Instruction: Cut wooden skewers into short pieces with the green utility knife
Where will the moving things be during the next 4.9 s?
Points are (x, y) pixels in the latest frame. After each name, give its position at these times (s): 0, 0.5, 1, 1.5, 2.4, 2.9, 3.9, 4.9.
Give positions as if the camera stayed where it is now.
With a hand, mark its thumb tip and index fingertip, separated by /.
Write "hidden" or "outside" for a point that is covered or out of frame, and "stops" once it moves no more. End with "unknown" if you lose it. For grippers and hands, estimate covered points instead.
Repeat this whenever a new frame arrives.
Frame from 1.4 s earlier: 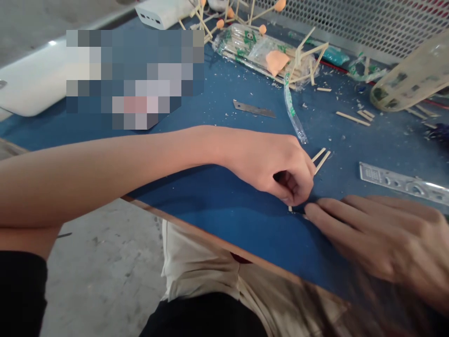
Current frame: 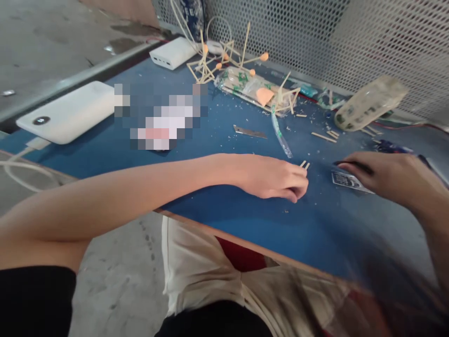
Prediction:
short wooden stick: (302, 165) (280, 155) (325, 119) (311, 129) (296, 141) (299, 139) (302, 132) (308, 131)
short wooden stick: (307, 167) (284, 154) (328, 119) (311, 131) (299, 142) (302, 140) (305, 133) (311, 131)
short wooden stick: hidden (299, 171) (298, 166) (308, 133) hidden hidden hidden hidden
left hand: (300, 200)/(293, 204) (303, 140)/(300, 146) (349, 104)/(335, 108) (320, 120)/(317, 116) (307, 139)/(305, 134) (307, 133)/(304, 131) (313, 127)/(309, 126) unknown
right hand: (344, 169)/(344, 164) (311, 175)/(303, 167) (304, 165)/(300, 159) (301, 129)/(299, 124) (295, 144)/(296, 136) (300, 149)/(308, 119) (301, 147)/(315, 112) (301, 144)/(315, 109)

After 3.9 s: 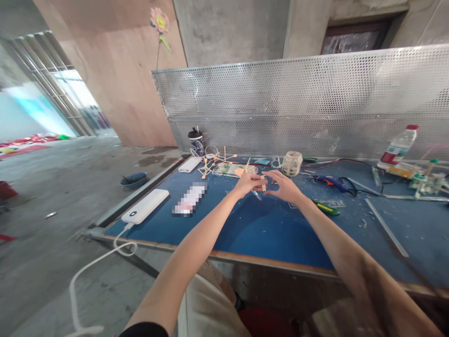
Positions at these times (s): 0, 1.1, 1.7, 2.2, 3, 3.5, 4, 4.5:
short wooden stick: (263, 184) (263, 183) (252, 171) (257, 181) (267, 202) stops
short wooden stick: (265, 184) (265, 183) (254, 172) (259, 181) (268, 202) stops
short wooden stick: (279, 184) (279, 184) (279, 184) (278, 184) (285, 180) (277, 190) (274, 198) (275, 198)
right hand: (265, 192)/(263, 174) (262, 190)/(262, 173) (280, 180)/(282, 174) (277, 184)/(279, 178) (282, 178)/(281, 177) (275, 189)/(276, 191) (274, 195)/(272, 193) (273, 192)/(272, 192)

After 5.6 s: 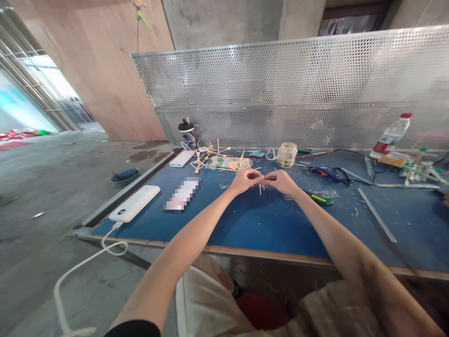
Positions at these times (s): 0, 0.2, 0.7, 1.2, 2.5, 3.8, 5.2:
short wooden stick: (260, 187) (263, 186) (263, 180) (258, 177) (235, 155) (260, 189) (254, 190)
short wooden stick: (265, 184) (266, 181) (265, 178) hidden (270, 176) (287, 173) (289, 174)
left hand: (264, 179)/(263, 177) (266, 181)/(266, 179) (264, 179)/(263, 177) (260, 181)/(260, 179) (238, 159)/(239, 157) (265, 186)/(265, 186) (239, 173)/(238, 167)
right hand: (262, 183)/(261, 181) (264, 185)/(264, 183) (263, 185)/(263, 181) (260, 179)/(260, 175) (268, 174)/(269, 171) (289, 164)/(292, 162) (285, 164)/(288, 161)

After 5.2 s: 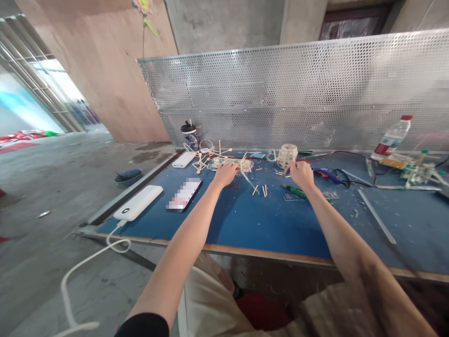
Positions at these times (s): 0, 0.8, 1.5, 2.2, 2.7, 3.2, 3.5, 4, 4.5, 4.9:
clear wrapper with green print: (250, 183) (250, 183) (250, 183) (250, 183) (250, 183) (250, 183) (250, 183) (250, 183) (263, 186) (273, 188)
clear wrapper with green print: hidden (228, 152) (261, 171) (265, 167) (271, 160) (300, 152) (306, 144) hidden hidden hidden
long wooden skewer: hidden (227, 153) (256, 171) (256, 169) (250, 159) (237, 149) (233, 147) (249, 158) (257, 166) (258, 169)
long wooden skewer: hidden (228, 151) (257, 170) (257, 168) (251, 158) (237, 148) (232, 143) (249, 154) (258, 164) (260, 163)
left hand: (240, 174)/(239, 168) (234, 159)/(230, 153) (250, 175)/(250, 171) (250, 172)/(250, 169) (242, 162)/(241, 159) (223, 153)/(221, 152) (218, 152)/(216, 152) (232, 155)/(230, 154) (244, 161)/(244, 160) (249, 167)/(249, 167)
right hand: (286, 165)/(288, 162) (267, 182)/(266, 178) (272, 171)/(273, 167) (280, 165)/(281, 161) (287, 159)/(290, 155) (308, 154)/(312, 153) (315, 154)/(320, 154) (296, 156)/(299, 152) (272, 173)/(272, 169) (271, 175)/(271, 172)

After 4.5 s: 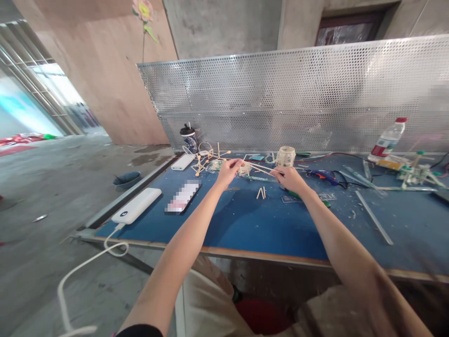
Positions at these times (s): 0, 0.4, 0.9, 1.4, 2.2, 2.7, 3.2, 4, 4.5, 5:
clear wrapper with green print: (257, 191) (270, 190) (274, 194) (274, 197) (284, 155) (298, 148) hidden hidden hidden hidden
long wooden skewer: (255, 168) (257, 172) (258, 176) (255, 178) (242, 160) (244, 163) (245, 163) (253, 171) (241, 181) (229, 193)
long wooden skewer: (257, 166) (259, 165) (260, 171) (257, 175) (244, 156) (247, 158) (249, 159) (265, 169) (313, 173) (311, 175)
left hand: (243, 164)/(243, 162) (247, 170)/(247, 169) (252, 174)/(252, 172) (252, 174)/(252, 172) (233, 161)/(231, 160) (235, 160)/(233, 160) (238, 163)/(236, 162) (249, 169)/(248, 167) unknown
right hand: (270, 175)/(270, 171) (270, 177)/(270, 174) (268, 180)/(267, 176) (266, 186)/(264, 184) (288, 162)/(290, 161) (309, 152)/(306, 151) (322, 149)/(313, 140) (276, 165)/(274, 163) (287, 168)/(289, 164) (281, 174)/(283, 168)

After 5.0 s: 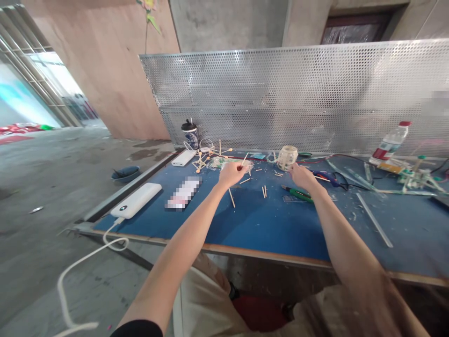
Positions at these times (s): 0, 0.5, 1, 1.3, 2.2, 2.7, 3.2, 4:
green utility knife: (300, 195) (300, 195) (300, 195) (300, 195) (303, 194) (305, 194) (312, 176) (312, 176)
clear plastic ruler: (304, 199) (304, 199) (304, 199) (304, 199) (304, 199) (304, 199) (309, 193) (312, 212)
long wooden skewer: (312, 176) (284, 173) (268, 170) (266, 167) (267, 170) (259, 167) (265, 177) (301, 212)
left hand: (248, 167)/(247, 165) (270, 177)/(271, 171) (261, 168)/(261, 168) (262, 167)/(263, 166) (261, 168)/(262, 168) (264, 168)/(262, 168) (269, 177)/(262, 177) (296, 215)/(298, 208)
right hand: (283, 173)/(284, 167) (264, 182)/(264, 175) (270, 175)/(269, 170) (269, 175)/(270, 172) (269, 177)/(270, 173) (311, 197)/(314, 192) (309, 194)/(309, 189) (312, 216)/(307, 210)

